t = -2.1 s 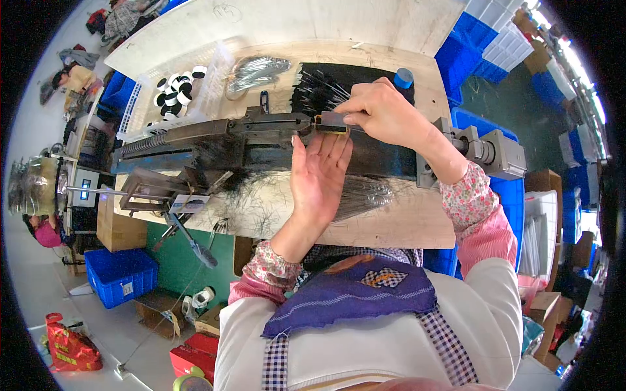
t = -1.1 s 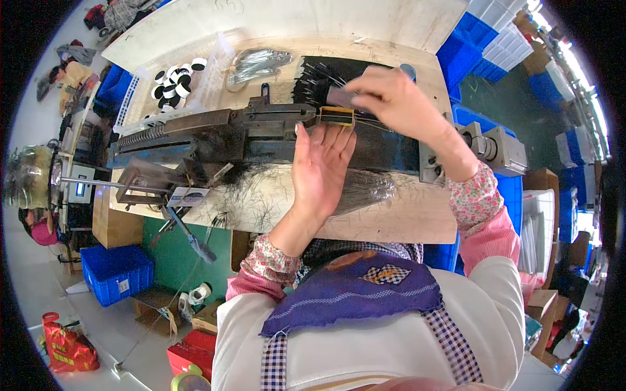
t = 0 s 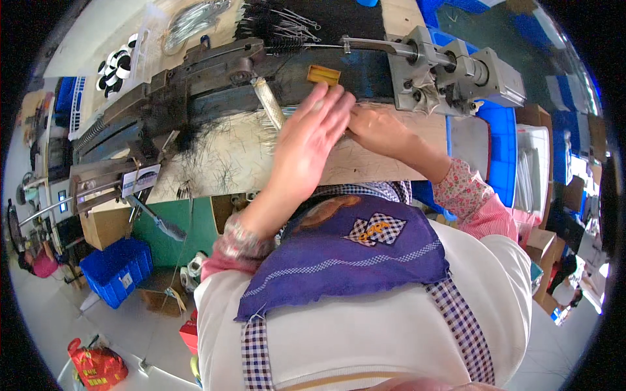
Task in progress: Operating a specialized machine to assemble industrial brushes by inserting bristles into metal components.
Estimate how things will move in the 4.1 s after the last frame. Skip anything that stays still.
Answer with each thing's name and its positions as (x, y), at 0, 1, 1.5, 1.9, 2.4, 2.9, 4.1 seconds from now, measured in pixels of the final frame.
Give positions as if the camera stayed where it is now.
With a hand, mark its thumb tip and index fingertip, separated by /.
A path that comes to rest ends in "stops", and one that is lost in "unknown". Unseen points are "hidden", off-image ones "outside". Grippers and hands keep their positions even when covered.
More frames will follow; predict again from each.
small yellow bristle tray: (324, 74) (324, 74) (324, 74) (324, 74) (324, 74) (324, 74) (374, 116)
small grey metal plate: hidden (382, 67) (332, 41) (307, 43) (323, 38) (274, 40) hidden
silver clamp lever: (268, 102) (268, 102) (250, 74) (179, 115) (179, 115) (177, 115) hidden
brush wire stem: (305, 46) (305, 46) (309, 39) (295, 17) hidden hidden hidden
brush wire stem: hidden (337, 97) (258, 47) (197, 168) (307, 39) (258, 43) (304, 43)
left hand: (314, 104)/(329, 86) (333, 139)/(334, 130) (293, 66)/(315, 81) (193, 167)/(212, 156) (302, 54)/(298, 55) (181, 93)/(194, 91) (268, 74)/(284, 78)
right hand: (351, 130)/(345, 120) (345, 74)/(337, 66) (346, 42)/(326, 33) (332, 40)/(325, 33) (324, 46)/(322, 34) (266, 49)/(266, 40) (369, 105)/(381, 96)

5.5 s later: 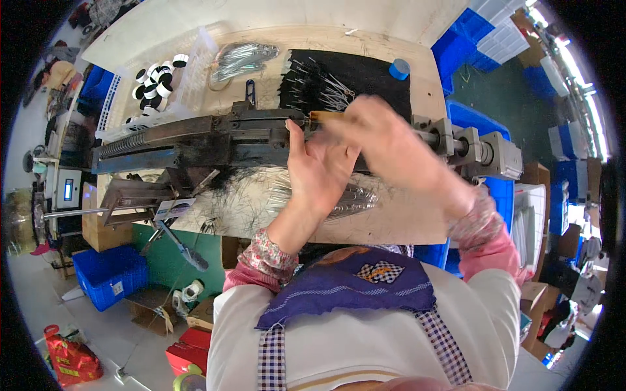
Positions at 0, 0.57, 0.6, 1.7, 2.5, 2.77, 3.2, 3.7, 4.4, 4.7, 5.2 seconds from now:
small yellow bristle tray: (323, 116) (326, 118) (326, 119) (340, 132) (352, 148) stops
small grey metal plate: (334, 127) (327, 113) (327, 114) hidden (446, 188) (447, 193) (365, 127) (369, 90) (352, 113) (320, 112) (321, 115)
silver clamp lever: hidden hidden hidden (314, 170) (314, 170) (314, 170) (314, 170) (314, 170) (314, 170) (314, 170) (258, 163)
blue-handled cutter lever: (194, 258) (194, 258) (194, 258) (194, 258) (171, 260) (189, 264) stops
brush wire stem: (348, 124) (348, 124) (348, 124) (348, 124) (348, 124) (348, 124) (341, 125) (350, 81) hidden hidden hidden
brush wire stem: hidden hidden hidden hidden hidden (435, 211) (329, 177) (315, 219) (335, 135) (317, 121) (313, 116)
left hand: (285, 118)/(341, 111) (281, 122)/(331, 114) (281, 122)/(330, 114) (319, 131)/(331, 127) (178, 252)/(152, 256) (344, 232)/(336, 188) (328, 183)/(339, 188) (298, 212)/(307, 207) (303, 129)/(310, 122) (264, 158)/(285, 169) (238, 139)/(284, 135)
right hand: (349, 142)/(336, 126) (349, 112)/(339, 106) (349, 111)/(339, 105) (378, 190)/(372, 178) (427, 181)/(431, 175) (415, 181)/(419, 176) (378, 130)/(378, 124) (369, 91)/(380, 88) (336, 123)/(331, 111) (310, 117)/(311, 105) (317, 121)/(314, 115)

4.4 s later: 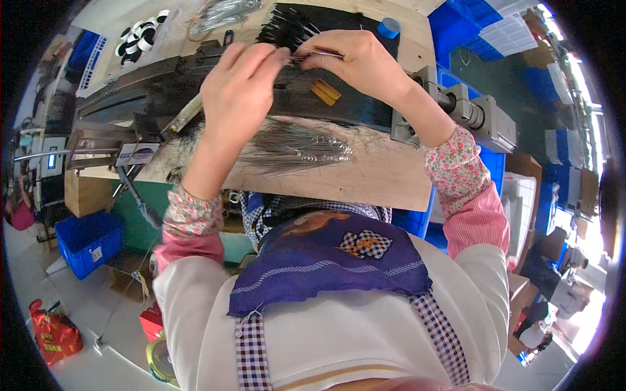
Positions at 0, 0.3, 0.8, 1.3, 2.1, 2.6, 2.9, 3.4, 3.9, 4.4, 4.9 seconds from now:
small yellow bristle tray: (326, 92) (326, 92) (326, 92) (331, 92) (337, 59) (341, 37) (315, 67) (301, 63) (298, 66) (289, 59) (289, 61)
small grey metal plate: (328, 54) (295, 54) (296, 58) hidden hidden (332, 22) (326, 46) (335, 15) (304, 59) (289, 66) (299, 58)
silver clamp lever: (186, 115) (186, 115) (214, 90) (269, 109) stops
brush wire stem: (296, 58) (281, 49) (279, 46) (313, 61) stops
left hand: (273, 68)/(281, 61) (231, 100)/(251, 109) (200, 73)/(245, 65) (169, 137)/(185, 137) (345, 87)/(345, 109) (303, 66)/(314, 79) (303, 68)/(314, 77) (253, 58)/(315, 54) (255, 66)/(309, 58) (256, 63)/(308, 55) (249, 69)/(296, 61)
right hand: (309, 62)/(305, 51) (282, 58)/(286, 48) (290, 64)/(289, 58) (346, 120)/(335, 108) (338, 100)/(345, 92) (354, 36)/(349, 21) (322, 61)/(314, 58) (342, 27)/(332, 9) (328, 58)/(314, 52) (316, 69)/(299, 60) (317, 65)/(311, 44)

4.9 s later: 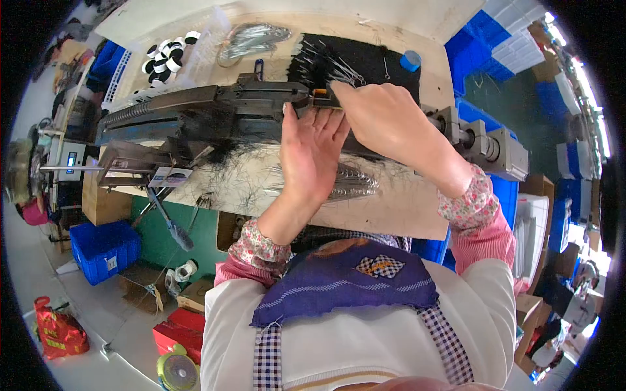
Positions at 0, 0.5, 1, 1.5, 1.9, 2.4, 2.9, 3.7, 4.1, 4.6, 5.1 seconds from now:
small yellow bristle tray: (322, 96) (329, 103) (363, 128) (363, 128) (363, 128) (363, 128) (363, 128) (363, 128) (367, 136) (372, 146) (405, 167)
small grey metal plate: (334, 96) (343, 148) (348, 185) (470, 144) (394, 118) (362, 112) (377, 45) (331, 88) (327, 124) hidden hidden
silver clamp lever: (310, 148) (310, 148) (310, 148) (310, 148) (310, 148) (284, 122) (250, 139) (236, 129) (304, 146) stops
blue-handled cutter lever: (180, 235) (180, 235) (180, 235) (164, 225) (184, 230) stops
brush wire stem: (353, 107) (353, 107) (353, 107) (353, 107) (353, 107) (341, 101) (366, 60) hidden hidden hidden hidden
brush wire stem: hidden hidden hidden (419, 155) (368, 120) (378, 120) (384, 119) (318, 88) (313, 100) (360, 104) (360, 104)
left hand: (286, 103)/(330, 98) (301, 96)/(329, 99) (298, 205)/(308, 166) (178, 223)/(150, 224) (327, 190)/(338, 191) (263, 123)/(275, 123) (378, 132)/(378, 137) (235, 109)/(253, 118) (283, 150)/(284, 160) (215, 157)/(228, 160) (344, 100)/(351, 117)
right hand: (351, 104)/(344, 83) (357, 113)/(359, 104) (361, 183)/(357, 173) (446, 137)/(445, 132) (362, 120)/(358, 115) (381, 114)/(372, 102) (387, 59)/(395, 56) (322, 95)/(324, 86) (332, 119)/(332, 108) (374, 138)/(383, 134) (411, 171)/(408, 160)

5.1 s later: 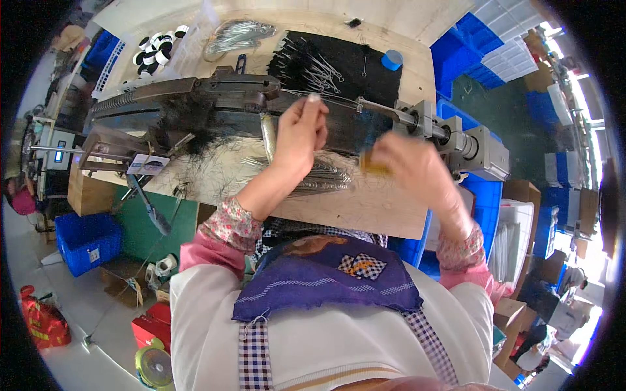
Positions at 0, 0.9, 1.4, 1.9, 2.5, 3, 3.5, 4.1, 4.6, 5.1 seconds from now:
small yellow bristle tray: (375, 162) (307, 90) (304, 97) (301, 94) (293, 88) (321, 116) stops
small grey metal plate: hidden (349, 53) (307, 91) (302, 89) hidden hidden (357, 162) (366, 104) (333, 113) (352, 79)
silver clamp lever: (269, 138) (269, 138) (269, 138) (269, 138) (269, 138) (269, 138) (269, 138) (269, 138) (248, 113) (214, 125)
blue-handled cutter lever: (158, 221) (158, 221) (158, 221) (158, 221) (158, 221) (158, 221) (125, 234) (160, 221) stops
brush wire stem: (331, 98) (331, 98) (331, 98) (331, 98) (331, 98) (331, 98) (331, 98) (331, 98) (313, 98) (345, 65)
brush wire stem: hidden hidden hidden hidden hidden hidden hidden (252, 126) (306, 114) (349, 108)
left hand: (316, 96)/(322, 113) (258, 84)/(321, 87) (265, 98)/(313, 91) (261, 87)/(313, 91) (255, 85)/(297, 90) (317, 117)/(324, 119) (134, 236)/(109, 236) (271, 170)/(280, 169) (218, 113)/(227, 115) (351, 113)/(348, 120)
right hand: (382, 167)/(378, 155) (346, 53)/(345, 41) (322, 93)/(317, 87) (321, 93)/(317, 89) (318, 104)/(322, 93) (335, 176)/(331, 168) (346, 167)/(347, 154) (336, 107)/(335, 94) (353, 112)/(343, 103) (355, 92)/(356, 78)

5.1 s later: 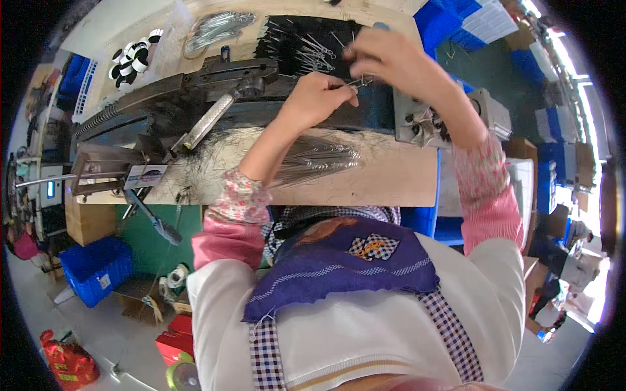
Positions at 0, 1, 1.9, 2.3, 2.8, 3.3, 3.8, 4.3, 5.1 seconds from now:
small yellow bristle tray: (327, 95) (327, 95) (358, 140) (400, 127) (311, 71) (302, 71) stops
small grey metal plate: (350, 55) (297, 69) hidden hidden (323, 48) (321, 42) (297, 69) (303, 63) (317, 44)
silver clamp lever: (209, 120) (242, 118) (276, 123) (276, 123) (276, 123) hidden hidden hidden hidden
brush wire stem: (337, 42) (342, 27) (342, 27) (342, 27) hidden hidden hidden hidden hidden
brush wire stem: (350, 85) (282, 67) (335, 75) stops
left hand: (353, 90)/(349, 97) (252, 102)/(277, 100) (202, 143)/(216, 147) (317, 74)/(327, 89) (304, 77)/(319, 90) (260, 73)/(317, 66) (259, 82)/(308, 69) (253, 84)/(309, 71) (252, 78)/(305, 68)
right hand: (355, 68)/(353, 54) (292, 76)/(291, 70) (353, 120)/(364, 113) (405, 123)/(402, 113) (319, 64)/(311, 62) (342, 59)/(327, 38) (321, 67)/(310, 62) (326, 63)/(317, 59) (338, 46)/(329, 38)

